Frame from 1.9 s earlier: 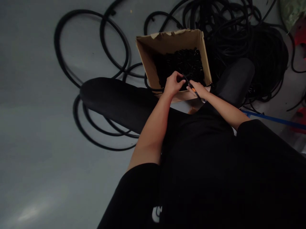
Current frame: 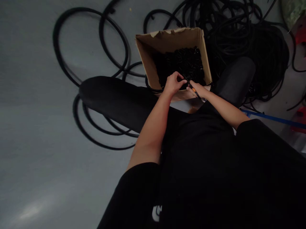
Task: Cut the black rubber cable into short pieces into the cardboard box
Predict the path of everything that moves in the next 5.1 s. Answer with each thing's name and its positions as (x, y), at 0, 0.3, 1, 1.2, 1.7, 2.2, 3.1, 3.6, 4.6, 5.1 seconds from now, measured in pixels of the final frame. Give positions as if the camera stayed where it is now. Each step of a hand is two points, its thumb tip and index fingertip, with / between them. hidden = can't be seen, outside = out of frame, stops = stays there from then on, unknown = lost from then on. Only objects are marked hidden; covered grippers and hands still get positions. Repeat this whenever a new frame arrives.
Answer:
black and orange scissors: (192, 88) (193, 86) (193, 88) (192, 90) (192, 89) (192, 88) (193, 82) (193, 85) (192, 87) (192, 88)
right hand: (184, 88)/(189, 88) (183, 85)/(191, 87) (185, 89)/(190, 88) (184, 90)/(189, 89) (181, 88)/(189, 89) (184, 88)/(190, 88) (181, 77)/(185, 81) (184, 84)/(189, 85) (182, 85)/(188, 87) (187, 88)/(190, 88)

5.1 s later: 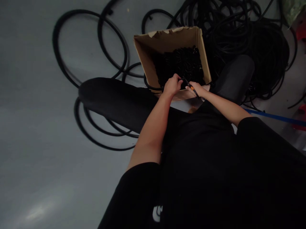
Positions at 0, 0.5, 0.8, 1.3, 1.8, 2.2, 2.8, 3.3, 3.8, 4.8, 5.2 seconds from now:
right hand: (186, 87)/(189, 88) (183, 92)/(187, 89) (183, 90)/(188, 88) (185, 86)/(188, 88) (182, 85)/(188, 87) (185, 89)/(188, 88) (181, 87)/(188, 87) (179, 88)/(187, 89) (184, 87)/(189, 86) (180, 89)/(187, 88) (183, 88)/(188, 88)

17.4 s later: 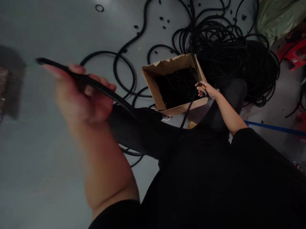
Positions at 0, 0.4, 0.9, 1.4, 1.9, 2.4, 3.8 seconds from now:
black and orange scissors: (202, 87) (198, 90) (188, 99) (192, 98) (190, 99) (189, 101) (188, 101)
long black rubber cable: (108, 92) (162, 115) (172, 122) (171, 119) (171, 122) (170, 123) (172, 120)
left hand: (20, 50)/(85, 70) (167, 81)/(160, 81) (179, 101)/(177, 101) (181, 99)/(178, 96) (177, 97)/(177, 98) (179, 101)/(178, 103) (180, 98)/(178, 99)
right hand: (193, 87)/(196, 86) (192, 92)/(193, 89) (185, 105)/(184, 102) (185, 102)/(189, 101) (185, 102)/(189, 101) (183, 105)/(188, 104) (182, 104)/(185, 103)

